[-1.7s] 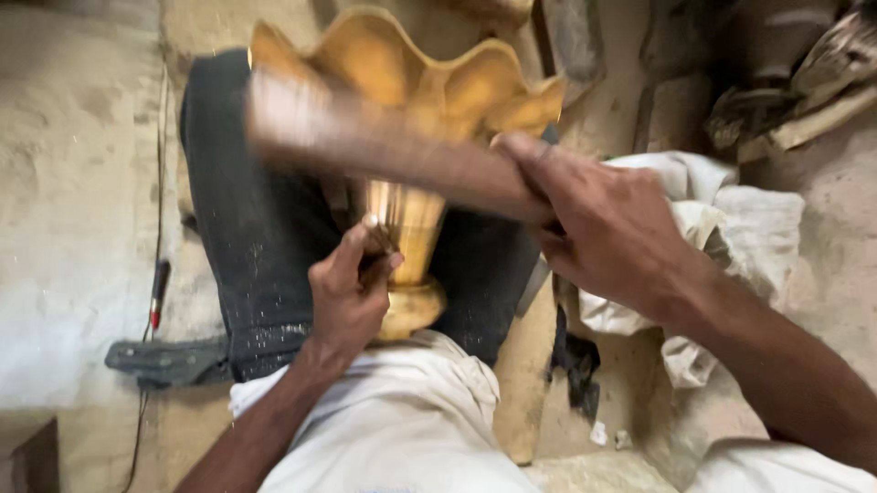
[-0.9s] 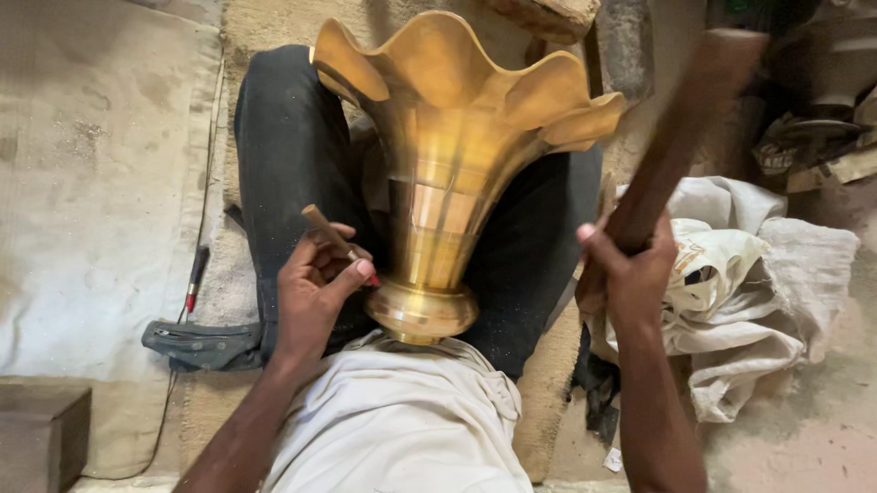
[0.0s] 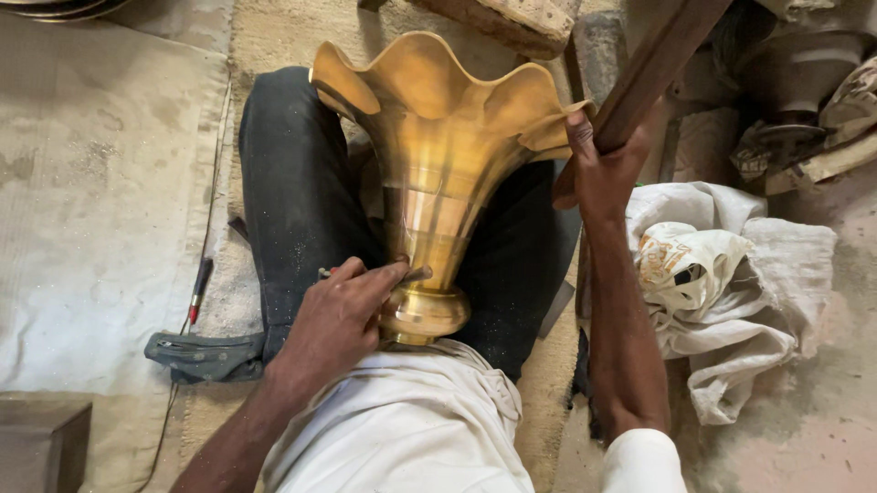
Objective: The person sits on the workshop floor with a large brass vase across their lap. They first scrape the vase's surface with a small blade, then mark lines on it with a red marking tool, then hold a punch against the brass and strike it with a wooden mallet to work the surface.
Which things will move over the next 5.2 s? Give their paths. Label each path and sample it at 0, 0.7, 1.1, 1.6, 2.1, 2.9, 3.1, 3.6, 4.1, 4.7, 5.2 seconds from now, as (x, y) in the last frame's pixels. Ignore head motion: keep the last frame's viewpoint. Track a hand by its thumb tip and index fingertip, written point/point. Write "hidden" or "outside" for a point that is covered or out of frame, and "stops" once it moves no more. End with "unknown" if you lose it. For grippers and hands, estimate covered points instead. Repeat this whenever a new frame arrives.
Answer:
large brass vase with scalloped rim: (432, 181) (430, 178) (429, 176) (430, 179) (424, 184) (436, 163) stops
wooden stick mallet: (644, 79) (625, 84) (605, 97) (611, 135) (575, 101) (530, 198) (519, 194) (561, 213) (524, 234) (565, 231) (511, 255)
small metal punch: (377, 274) (368, 269) (355, 238) (381, 162) (303, 206) (467, 185) (458, 188) (474, 191) (473, 192) (473, 206) (471, 214)
left hand: (381, 312)/(399, 269) (361, 289)/(380, 254) (367, 271)/(371, 246) (403, 203)/(396, 153) (337, 224)/(311, 193) (437, 210)/(476, 165) (435, 209)/(473, 165) (443, 218)/(480, 176) (441, 218)/(476, 178) (444, 228)/(478, 196) (445, 231)/(477, 202)
right hand: (572, 110)/(590, 116) (572, 112)/(618, 90) (552, 109)/(590, 103) (556, 161)/(590, 136) (526, 113)/(560, 96) (525, 247)/(560, 210) (541, 240)/(559, 202) (538, 266)/(566, 233) (524, 287)/(546, 251) (513, 296)/(542, 258) (501, 311)/(532, 281)

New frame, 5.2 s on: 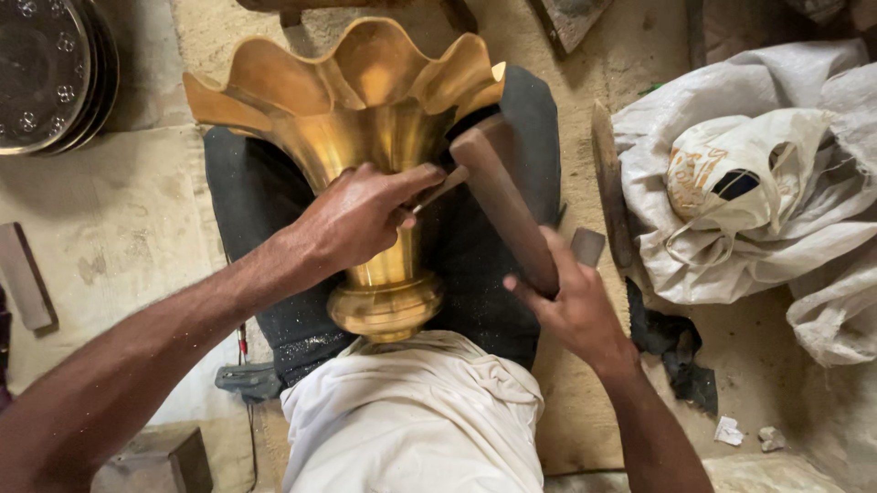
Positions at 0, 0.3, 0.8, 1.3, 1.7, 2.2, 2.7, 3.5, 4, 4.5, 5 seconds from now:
wooden stick mallet: (510, 216) (521, 225) (569, 235) (531, 257) (572, 226) (469, 162) (497, 156) (473, 186) (490, 205) (510, 204) (532, 199)
small metal punch: (438, 190) (439, 197) (446, 205) (448, 221) (377, 173) (386, 190) (410, 195) (421, 212) (426, 222) (430, 227) (440, 224)
left hand: (417, 217)/(441, 176) (413, 221)/(441, 184) (417, 222)/(455, 190) (416, 231)/(466, 204) (398, 214)/(383, 159) (395, 220)/(382, 169) (402, 229)/(406, 183) (400, 237)/(424, 192) (399, 244)/(428, 209) (407, 248)/(435, 211) (418, 247)/(439, 210)
right hand: (512, 279)/(544, 238) (516, 292)/(543, 240) (518, 299)/(545, 279) (521, 312)/(555, 272) (551, 272)/(599, 213) (531, 185)/(524, 134) (537, 215)/(544, 168) (543, 232)/(541, 194) (540, 243)/(544, 215) (548, 240)/(556, 209) (563, 243)/(579, 216)

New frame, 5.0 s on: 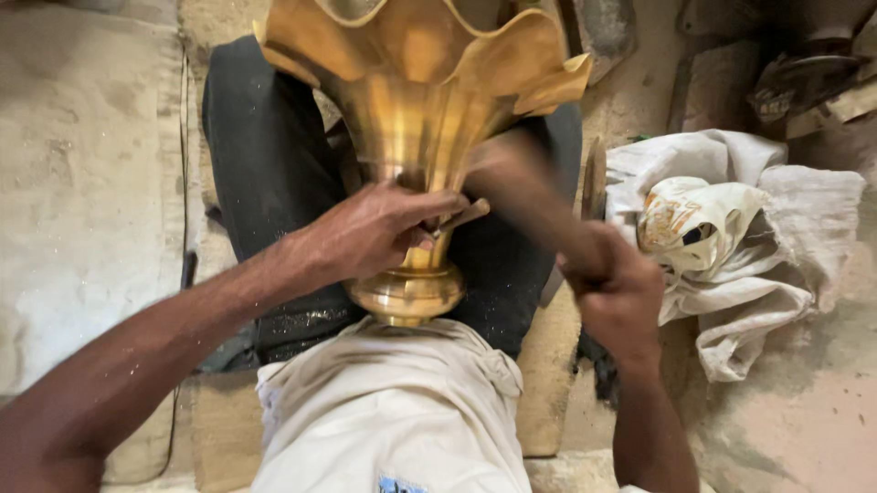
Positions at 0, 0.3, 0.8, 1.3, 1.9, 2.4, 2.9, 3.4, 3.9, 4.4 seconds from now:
wooden stick mallet: (541, 212) (622, 218) (628, 221) (547, 236) (561, 146) (564, 169) (526, 189) (550, 204) (591, 225) (523, 234)
small metal punch: (460, 218) (463, 220) (462, 223) (444, 238) (476, 156) (470, 155) (463, 167) (470, 173) (465, 187) (473, 196)
left hand: (429, 236)/(466, 204) (430, 237)/(469, 206) (426, 244)/(468, 211) (414, 255)/(452, 224) (446, 185)/(482, 134) (441, 187)/(473, 143) (433, 189)/(462, 154) (441, 195)/(478, 156) (436, 209)/(473, 172) (442, 207)/(485, 183)
right hand: (559, 258)/(582, 238) (559, 261)/(582, 242) (573, 261)/(589, 244) (556, 274)/(571, 243) (532, 221)/(572, 184) (544, 214)/(562, 176) (532, 254)/(563, 214) (531, 268)/(569, 237) (516, 292)/(552, 253) (519, 301)/(552, 273)

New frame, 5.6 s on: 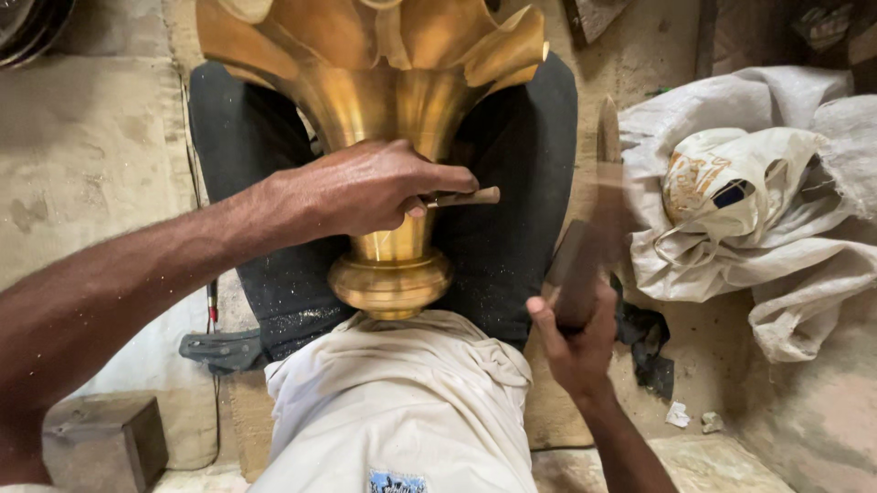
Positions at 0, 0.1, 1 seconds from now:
wooden stick mallet: (592, 246) (532, 254) (483, 127)
small metal punch: (463, 199) (459, 204) (393, 162)
left hand: (429, 203)/(479, 187) (435, 204)/(477, 195) (405, 194)/(390, 139)
right hand: (527, 301)/(551, 291) (528, 304)/(559, 282) (554, 172)/(558, 116)

